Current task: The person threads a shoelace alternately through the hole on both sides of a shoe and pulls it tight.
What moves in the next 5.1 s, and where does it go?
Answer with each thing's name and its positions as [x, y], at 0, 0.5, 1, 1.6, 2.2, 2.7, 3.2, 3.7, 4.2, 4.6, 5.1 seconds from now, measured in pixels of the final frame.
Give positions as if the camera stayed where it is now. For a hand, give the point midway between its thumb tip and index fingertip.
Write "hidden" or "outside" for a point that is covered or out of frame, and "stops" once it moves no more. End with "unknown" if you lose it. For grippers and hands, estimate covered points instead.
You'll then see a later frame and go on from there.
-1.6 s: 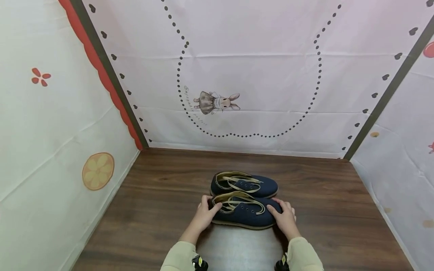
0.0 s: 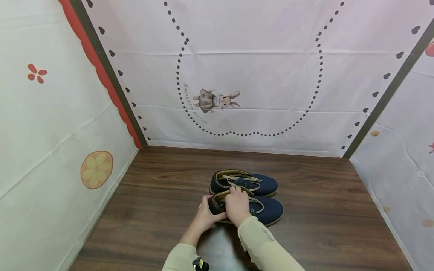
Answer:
tan shoelace: [252, 200] [236, 194] [253, 181] [245, 213] [238, 237] [245, 242] [246, 244] [246, 247] stops
left hand: [212, 203] [231, 193] [226, 191] [232, 199] [231, 200] [233, 212] [234, 217] [237, 205] [242, 208] stops
right hand: [218, 201] [226, 181] [264, 158] [243, 175] [231, 198] [245, 204] [247, 207] [248, 215] stops

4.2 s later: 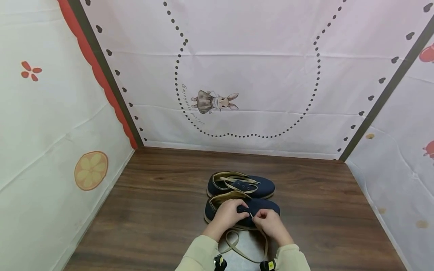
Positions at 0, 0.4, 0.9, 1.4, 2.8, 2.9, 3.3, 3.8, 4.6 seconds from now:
tan shoelace: [243, 251] [242, 251] [242, 252] [242, 251] [247, 238] [247, 237] [244, 225] [248, 228] [242, 228]
right hand: [245, 219] [244, 220] [243, 218] [239, 210] [242, 195] [241, 190] [238, 178] [237, 171] [244, 185]

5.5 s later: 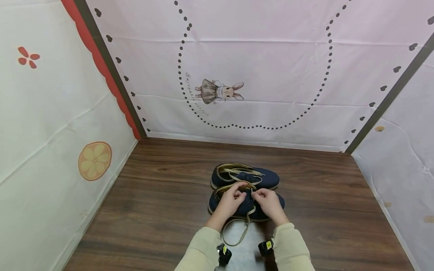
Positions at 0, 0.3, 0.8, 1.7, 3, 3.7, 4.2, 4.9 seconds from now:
tan shoelace: [247, 223] [247, 223] [248, 223] [248, 222] [248, 218] [248, 216] stops
right hand: [244, 195] [244, 194] [244, 191] [244, 190] [245, 164] [248, 160] [254, 157] [244, 182]

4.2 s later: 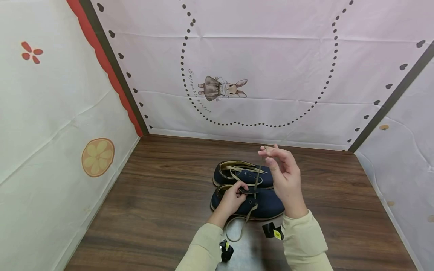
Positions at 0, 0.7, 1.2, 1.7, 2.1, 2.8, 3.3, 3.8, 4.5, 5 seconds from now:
right hand: [258, 155] [247, 179] [245, 202] [245, 207] [242, 201] [240, 201] [241, 198] [244, 189] [248, 172] [246, 169]

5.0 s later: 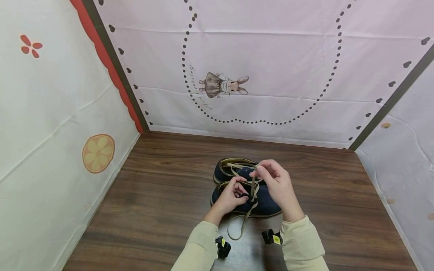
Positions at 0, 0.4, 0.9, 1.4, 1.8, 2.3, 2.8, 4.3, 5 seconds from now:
left hand: [238, 188] [238, 188] [238, 188] [242, 188] [226, 178] [187, 173] [202, 177] [235, 179] [235, 184]
right hand: [248, 167] [245, 163] [244, 157] [232, 169] [239, 198] [222, 223] [224, 224] [248, 186] [243, 182]

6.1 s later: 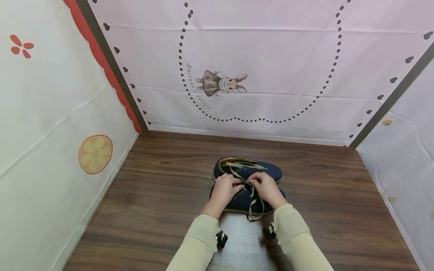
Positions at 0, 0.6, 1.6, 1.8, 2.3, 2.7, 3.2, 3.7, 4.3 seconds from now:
tan shoelace: [254, 201] [254, 200] [254, 187] [253, 187] [253, 187] [253, 187] [253, 187] [252, 186] [246, 186]
left hand: [235, 184] [230, 186] [217, 173] [213, 172] [200, 168] [224, 175] [231, 183] [223, 174] [214, 172]
right hand: [240, 180] [245, 178] [247, 180] stops

